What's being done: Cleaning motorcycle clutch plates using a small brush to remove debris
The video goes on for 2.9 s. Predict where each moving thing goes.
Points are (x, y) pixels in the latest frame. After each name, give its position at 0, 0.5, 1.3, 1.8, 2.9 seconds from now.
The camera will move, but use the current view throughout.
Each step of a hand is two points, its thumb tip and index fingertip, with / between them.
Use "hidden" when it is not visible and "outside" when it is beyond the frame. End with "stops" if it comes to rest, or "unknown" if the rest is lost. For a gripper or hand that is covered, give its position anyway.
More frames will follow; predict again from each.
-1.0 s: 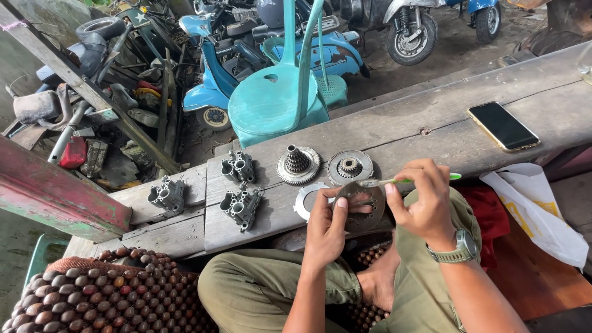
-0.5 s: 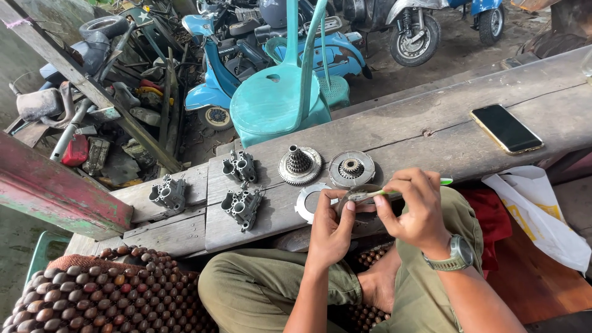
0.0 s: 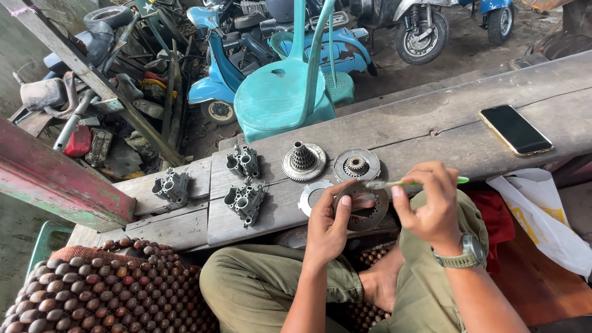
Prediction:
green and white toothbrush: (415, 182) (416, 183) (411, 187) (421, 183) (400, 196)
left hand: (343, 198)/(354, 181) (350, 200)/(357, 181) (345, 193)/(362, 176) (337, 190)/(368, 175) (345, 195)/(374, 182)
right hand: (396, 186)/(405, 184) (396, 188)/(405, 185) (388, 193)/(397, 189) (397, 186)/(407, 183) (382, 205)/(388, 197)

